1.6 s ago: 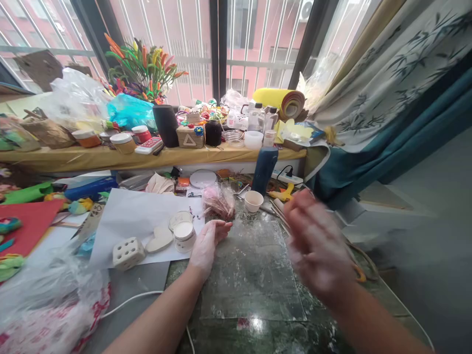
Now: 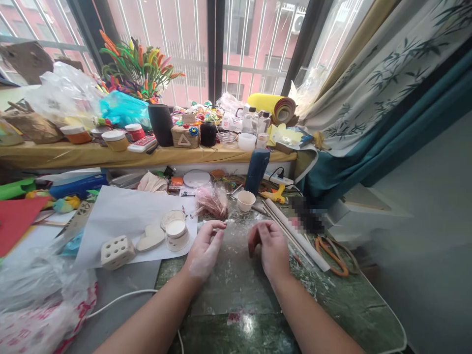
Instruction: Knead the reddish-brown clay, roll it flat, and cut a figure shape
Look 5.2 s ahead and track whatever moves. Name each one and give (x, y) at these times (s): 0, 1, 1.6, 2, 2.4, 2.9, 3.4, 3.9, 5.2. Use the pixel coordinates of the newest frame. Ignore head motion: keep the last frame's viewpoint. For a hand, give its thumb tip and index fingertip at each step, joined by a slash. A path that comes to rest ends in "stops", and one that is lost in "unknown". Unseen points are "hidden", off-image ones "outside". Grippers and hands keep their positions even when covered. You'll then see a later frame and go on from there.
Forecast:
reddish-brown clay slab: hidden (234, 254) (209, 245) (298, 224) (219, 247) (227, 258) (234, 269) (261, 242) (230, 264)
left hand: (223, 232)/(226, 228) (231, 241)/(227, 224) (204, 234)/(223, 217) (194, 218)/(217, 213) (198, 223)/(227, 218) (197, 218)/(221, 216) (240, 274)/(242, 231) (201, 222)/(227, 223) (233, 264)/(238, 231)

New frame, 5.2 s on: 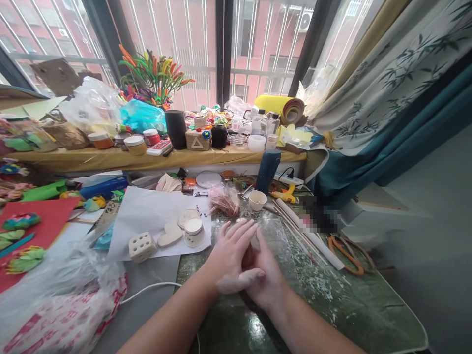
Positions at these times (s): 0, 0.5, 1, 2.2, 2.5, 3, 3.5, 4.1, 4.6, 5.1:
reddish-brown clay slab: (248, 258) (314, 236) (245, 256) (244, 250) (248, 260) (255, 255) (311, 244) (251, 252) (231, 255) (255, 257)
left hand: (254, 256)/(255, 227) (216, 217)/(240, 219) (258, 262)/(250, 220) (248, 255)/(255, 225) (209, 220)/(239, 211) (207, 218)/(227, 208) (219, 221)/(243, 218) (254, 250)/(251, 226) (220, 220)/(247, 221) unknown
right hand: (256, 230)/(234, 230) (283, 265)/(293, 216) (250, 239)/(229, 244) (254, 237)/(243, 237) (260, 235)/(243, 234) (269, 234)/(249, 232) (260, 277)/(266, 221) (254, 242)/(239, 243) (250, 267)/(250, 216) (269, 232)/(246, 232)

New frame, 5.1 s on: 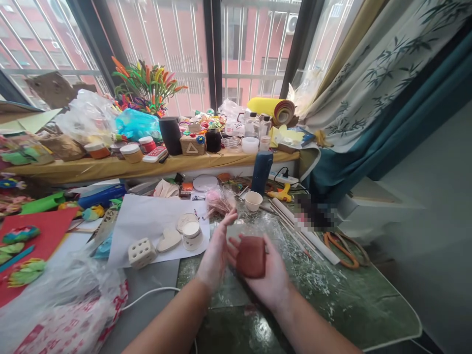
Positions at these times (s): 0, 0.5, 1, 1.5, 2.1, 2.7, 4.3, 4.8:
reddish-brown clay slab: (251, 257) (228, 247) (290, 226) (241, 254) (222, 246) (271, 231) (240, 251) (250, 250)
right hand: (264, 231)/(242, 233) (249, 238)/(244, 224) (279, 237)/(274, 209) (246, 237)/(229, 238) (230, 252)/(231, 228) (260, 245)/(260, 212) (247, 234)/(228, 236) (264, 227)/(240, 229)

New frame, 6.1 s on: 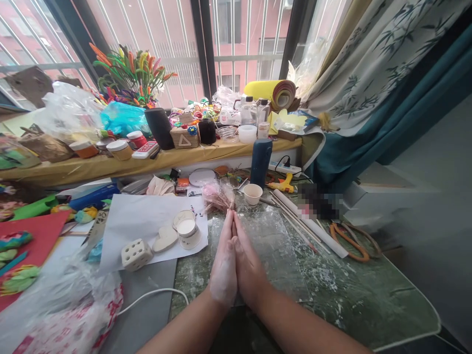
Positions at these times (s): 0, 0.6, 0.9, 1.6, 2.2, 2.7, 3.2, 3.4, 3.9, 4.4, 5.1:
reddish-brown clay slab: (234, 232) (236, 247) (236, 249) (254, 244) (245, 243) (255, 235) (257, 235) (256, 236) (246, 235) (234, 244) (238, 235)
left hand: (230, 237)/(231, 215) (233, 240)/(235, 222) (228, 247)/(240, 227) unknown
right hand: (233, 239)/(234, 217) (240, 233)/(238, 220) (242, 234)/(237, 224) (272, 221)/(241, 218) (265, 221)/(240, 220) (249, 235)/(249, 217) (255, 229)/(255, 215) (257, 228)/(255, 215) (248, 240)/(244, 231) (239, 242)/(239, 225) (236, 237)/(239, 218)

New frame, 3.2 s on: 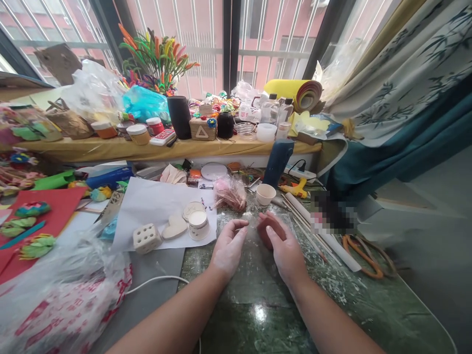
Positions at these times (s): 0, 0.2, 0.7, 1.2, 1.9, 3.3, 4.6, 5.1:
reddish-brown clay slab: (268, 233) (268, 233) (258, 231) (245, 238) (249, 230) (254, 243) (266, 237) (264, 232)
left hand: (247, 230)/(247, 225) (252, 231)/(249, 224) (255, 236)/(248, 225) unknown
right hand: (268, 227)/(268, 213) (270, 226)/(268, 213) (261, 237)/(256, 227) (251, 237)/(250, 221) (250, 232)/(251, 213) (261, 230)/(252, 221) (261, 238)/(259, 228) (260, 234)/(260, 224)

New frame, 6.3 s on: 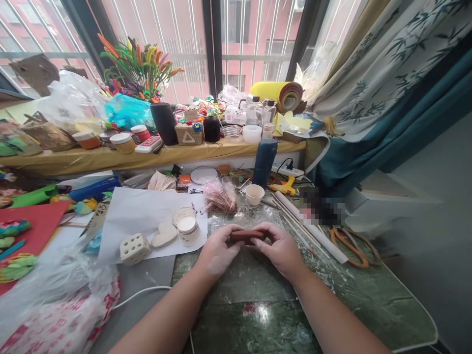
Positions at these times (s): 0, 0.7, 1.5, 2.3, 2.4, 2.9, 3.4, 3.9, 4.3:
left hand: (241, 243)/(244, 232) (245, 238)/(238, 226) (244, 237)/(241, 220) (245, 236)/(242, 231) (241, 234)/(240, 228) (244, 238)/(243, 231) (243, 243)/(242, 223) (235, 224)/(236, 221) (228, 220)/(231, 219)
right hand: (253, 241)/(251, 233) (249, 244)/(245, 234) (249, 237)/(246, 230) (255, 236)/(252, 223) (253, 239)/(251, 225) (251, 241)/(250, 232) (253, 243)/(248, 233) (250, 243)/(246, 234) (245, 244)/(244, 230)

